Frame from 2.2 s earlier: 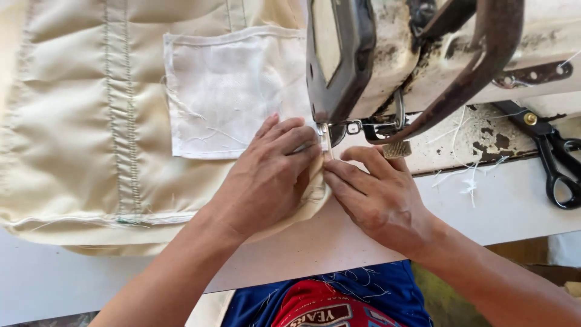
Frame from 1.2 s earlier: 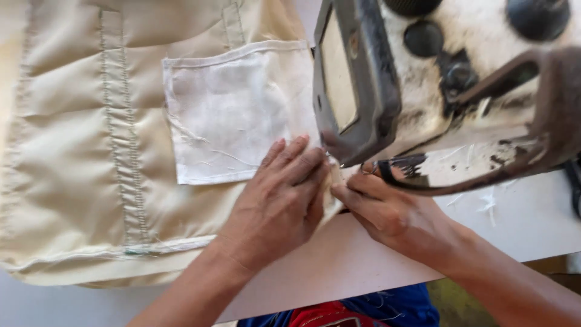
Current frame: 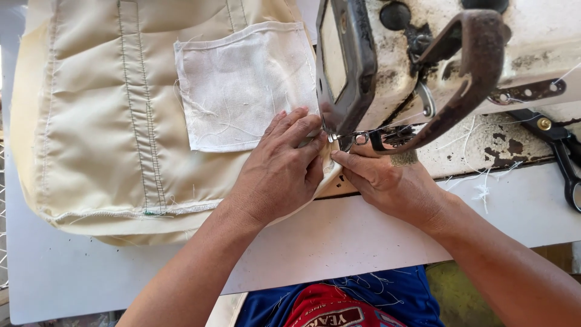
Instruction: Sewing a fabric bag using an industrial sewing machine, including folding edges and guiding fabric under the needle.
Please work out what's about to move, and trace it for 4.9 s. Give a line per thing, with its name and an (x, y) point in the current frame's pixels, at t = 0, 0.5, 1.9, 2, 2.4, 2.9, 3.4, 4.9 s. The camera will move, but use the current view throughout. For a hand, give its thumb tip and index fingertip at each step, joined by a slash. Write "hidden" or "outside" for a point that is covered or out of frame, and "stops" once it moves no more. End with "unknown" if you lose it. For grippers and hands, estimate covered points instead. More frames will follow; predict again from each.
cream fabric bag with white pocket and green handles: (172, 102) (175, 99) (174, 77) (178, 57) (178, 59) (180, 62) stops
left hand: (323, 149)/(326, 139) (319, 181)/(308, 159) (304, 176)/(308, 170) (272, 183)/(267, 183) (305, 186)/(299, 167) (297, 161)/(294, 166) (294, 167)/(301, 156) (290, 158)/(295, 154)
right hand: (344, 167)/(332, 153) (342, 162)/(332, 147) (326, 162)/(323, 154) (315, 169)/(313, 161) (314, 169)/(309, 170) (328, 160)/(323, 149) (327, 154)/(314, 154) (315, 160)/(302, 149)

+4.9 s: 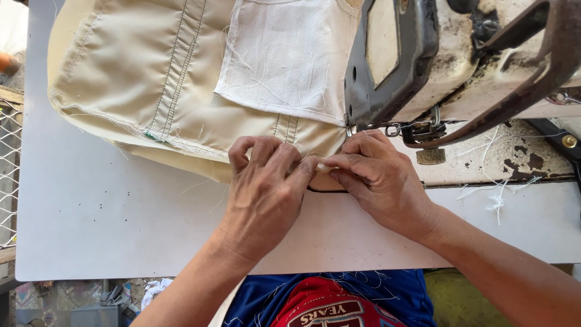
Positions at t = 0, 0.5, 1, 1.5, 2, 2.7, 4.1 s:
left hand: (306, 165)/(312, 162) (319, 170)/(311, 170) (317, 170)/(312, 165) (309, 168)/(295, 174) (311, 169)/(304, 176) (316, 177)/(326, 167) (320, 175)/(321, 175)
right hand: (331, 169)/(320, 156) (331, 174)/(322, 163) (330, 174)/(327, 168) (334, 168)/(341, 175) (330, 168)/(339, 179) (361, 165)/(354, 152) (349, 172)/(348, 162)

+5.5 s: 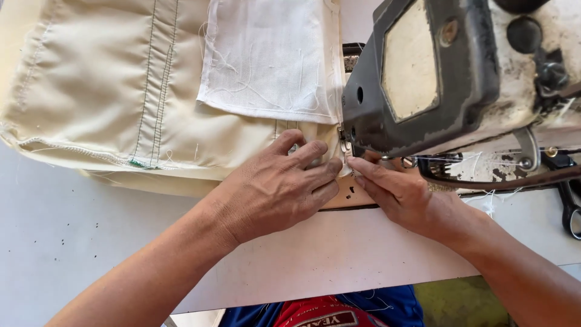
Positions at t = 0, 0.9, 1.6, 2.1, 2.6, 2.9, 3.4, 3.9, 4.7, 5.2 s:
cream fabric bag with white pocket and green handles: (180, 59) (184, 51) (180, 54) (182, 54) (184, 53) (186, 54) (184, 61) (180, 63) (184, 85) (167, 113)
left hand: (326, 173)/(325, 180) (321, 169)/(324, 178) (324, 166)/(319, 179) (327, 174)/(327, 175) (326, 171)/(324, 180) (330, 172)/(327, 181) (327, 177)/(329, 181) (331, 178)/(340, 169) (338, 186)/(351, 168) (339, 185)/(355, 162)
right hand: (361, 186)/(351, 161) (369, 175)/(350, 163) (355, 169)/(351, 163) (357, 183)/(345, 156) (364, 185)/(352, 159) (364, 184)/(352, 157) (344, 200)/(353, 152) (343, 198)/(348, 147) (356, 186)/(357, 143) (373, 174)/(358, 146)

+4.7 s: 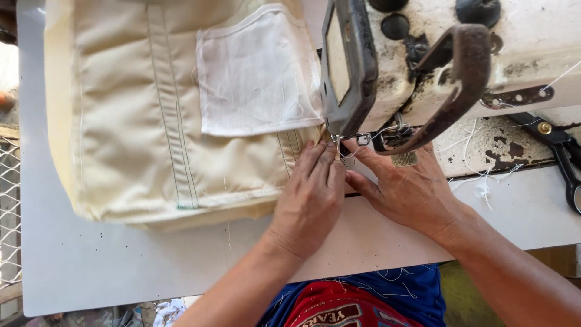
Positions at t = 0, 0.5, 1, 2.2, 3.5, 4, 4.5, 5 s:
cream fabric bag with white pocket and green handles: (189, 95) (175, 119) (170, 119) (170, 117) (169, 117) (169, 124) (173, 131) (173, 146)
left hand: (330, 174)/(340, 157) (329, 173)/(341, 151) (333, 162)/(323, 167) (304, 187)/(301, 165) (310, 184)/(328, 160) (315, 186)/(328, 161) (323, 186)/(328, 158) (330, 180)/(331, 146)
right hand: (348, 174)/(346, 134) (362, 161)/(345, 136) (357, 167)/(343, 149) (331, 161)/(328, 156) (349, 175)/(335, 161) (358, 174)/(334, 164) (343, 165)/(326, 158) (346, 171)/(334, 149)

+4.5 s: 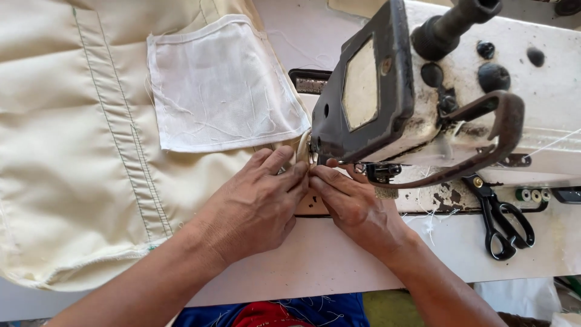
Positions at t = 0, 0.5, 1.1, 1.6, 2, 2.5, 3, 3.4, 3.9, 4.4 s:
cream fabric bag with white pocket and green handles: (145, 114) (139, 130) (124, 142) (106, 150) (75, 167) (79, 188) (67, 208) (66, 210) (72, 203) (81, 197)
left hand: (299, 204)/(308, 176) (306, 199)/(313, 165) (283, 229)/(279, 183) (133, 289)/(129, 289) outside outside outside/(233, 326) (224, 297)/(214, 285) (234, 287)/(227, 293) (226, 280)/(218, 301)
right hand: (321, 186)/(307, 176) (320, 192)/(312, 168) (323, 191)/(317, 163) (241, 295)/(233, 272) outside/(163, 309) (274, 247)/(263, 243) (255, 237)/(256, 230) (263, 255)/(248, 251) (259, 256)/(254, 246) (252, 248)/(266, 238)

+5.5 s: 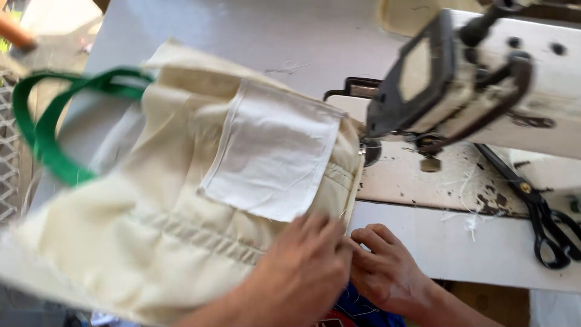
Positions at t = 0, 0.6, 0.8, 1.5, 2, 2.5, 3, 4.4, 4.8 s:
cream fabric bag with white pocket and green handles: (195, 202) (222, 207) (230, 212) (239, 207) (241, 204) (241, 193) (236, 191) (243, 185) (242, 164)
left hand: (333, 261)/(335, 255) (355, 222)/(357, 210) (355, 206)/(363, 185) (353, 207)/(364, 176) (347, 210)/(363, 186) (348, 203)/(364, 184) (348, 184)/(364, 166) (349, 198)/(363, 189) (344, 176)/(364, 168)
right hand: (346, 257)/(343, 255) (359, 254)/(356, 242) (375, 262)/(363, 247) (374, 263)/(357, 244) (371, 264)/(355, 245) (369, 264)/(350, 242) (368, 235)/(357, 217) (375, 225)/(359, 212) (372, 197)/(360, 187)

